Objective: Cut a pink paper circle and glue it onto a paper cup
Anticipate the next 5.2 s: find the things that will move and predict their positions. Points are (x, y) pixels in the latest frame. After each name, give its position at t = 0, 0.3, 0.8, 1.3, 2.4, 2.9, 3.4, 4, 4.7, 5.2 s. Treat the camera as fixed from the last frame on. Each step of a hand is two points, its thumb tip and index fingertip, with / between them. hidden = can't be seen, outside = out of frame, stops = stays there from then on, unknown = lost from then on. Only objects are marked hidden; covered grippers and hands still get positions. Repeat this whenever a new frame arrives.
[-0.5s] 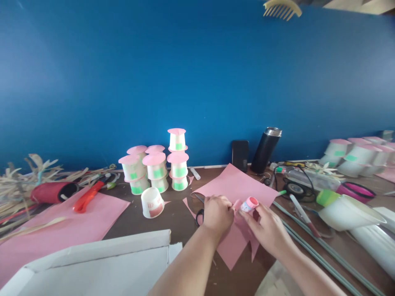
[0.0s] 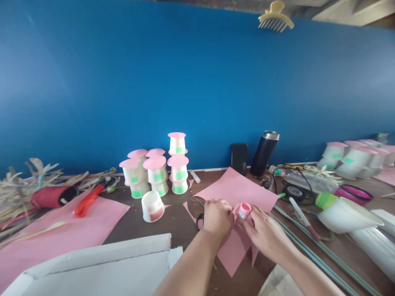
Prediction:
pink and white glue stick: (244, 211) (245, 214) (251, 210) (253, 211) (248, 215) (253, 209) (248, 210) (253, 218) (256, 215) (258, 212)
left hand: (231, 212)/(232, 218) (234, 211)/(233, 217) (236, 208)/(233, 218) (236, 208)/(232, 218) (235, 208)/(232, 218) (235, 209)/(232, 218) (234, 210)/(232, 219) (237, 208)/(232, 218) (239, 208)/(232, 216) (235, 207)/(231, 216)
right hand: (242, 216)/(240, 214) (245, 221)/(241, 216) (245, 216)/(246, 215) (250, 219)/(251, 219) (246, 222)/(246, 221) (246, 215)/(249, 216) (245, 216)/(243, 212) (247, 223)/(247, 220) unknown

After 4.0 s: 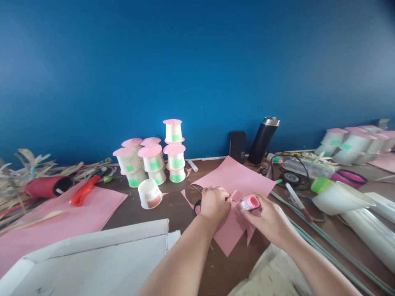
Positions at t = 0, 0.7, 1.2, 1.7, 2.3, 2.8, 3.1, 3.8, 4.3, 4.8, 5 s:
pink and white glue stick: (249, 203) (252, 200) (255, 197) (249, 199) (248, 201) (243, 204) (242, 203) (243, 201) (251, 199) (248, 198) (244, 199)

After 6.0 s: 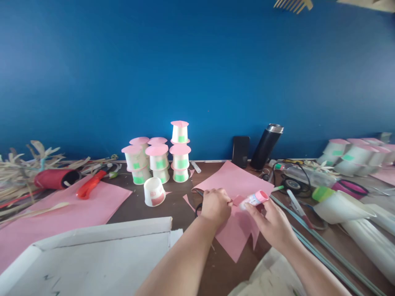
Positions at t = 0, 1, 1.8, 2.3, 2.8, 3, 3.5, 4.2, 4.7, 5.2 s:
pink and white glue stick: (255, 199) (243, 196) (247, 203) (247, 207) (252, 205) (250, 203) (247, 208) (247, 205) (250, 207) hidden
right hand: (247, 204)/(249, 204) (240, 201)/(242, 203) (242, 209)/(242, 206) (244, 213)/(242, 209) (245, 209)/(250, 210) (243, 208)/(247, 208) (243, 211)/(247, 210) (240, 211)/(242, 209) (244, 209)/(248, 210) unknown

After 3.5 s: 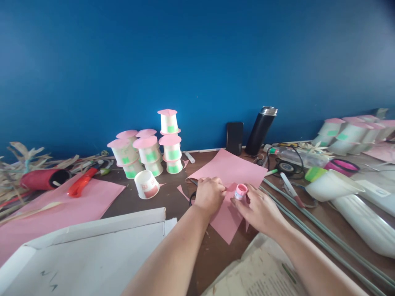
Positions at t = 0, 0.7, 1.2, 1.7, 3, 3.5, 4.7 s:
pink and white glue stick: (240, 192) (240, 189) (243, 191) hidden (273, 179) stops
pink paper circle: (231, 189) (231, 187) (232, 187) (231, 182) (237, 176) (246, 173) (244, 172)
left hand: (224, 189)/(224, 194) (224, 189)/(224, 195) (225, 189)/(224, 195) (227, 183)/(222, 193) (231, 182)/(236, 180) (230, 177)/(228, 162) (238, 178)/(235, 183)

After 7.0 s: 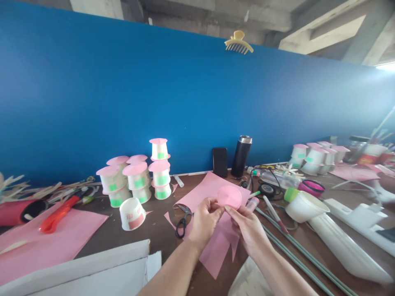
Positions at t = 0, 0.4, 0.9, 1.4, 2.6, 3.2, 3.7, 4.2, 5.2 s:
pink paper circle: (229, 197) (229, 198) (234, 203) (234, 205) (232, 202) (231, 203) (229, 203) (227, 202) (217, 194)
left hand: (227, 206)/(222, 203) (226, 206)/(222, 204) (229, 211)/(226, 206) (229, 213)/(226, 205) (228, 211)/(226, 214) (232, 211)/(228, 214) (232, 210)/(227, 216) (230, 207)/(226, 214) (220, 204)/(219, 207)
right hand: (226, 205)/(228, 211) (227, 206)/(228, 212) (231, 204)/(230, 206) (232, 202)/(231, 201) (227, 206)/(226, 207) (229, 205)/(228, 205) (228, 206)/(227, 208) (230, 204)/(230, 214) (230, 213)/(222, 202)

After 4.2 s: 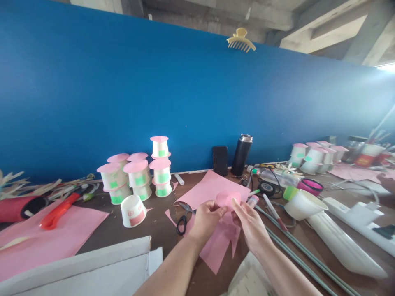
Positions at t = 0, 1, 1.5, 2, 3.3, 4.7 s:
pink paper circle: (228, 200) (217, 192) (223, 193) (228, 190) (215, 194) (178, 179)
black-handled scissors: (184, 219) (184, 219) (184, 219) (184, 219) (184, 219) (201, 206)
left hand: (230, 205)/(226, 212) (220, 202)/(219, 205) (224, 200)/(225, 206) (228, 204)/(226, 207) (222, 199)/(222, 200) (183, 181)/(184, 188)
right hand: (231, 201)/(231, 211) (231, 210)/(223, 200) (233, 206)/(228, 202) (232, 200)/(234, 202) (224, 205)/(220, 205) (218, 209)/(208, 203)

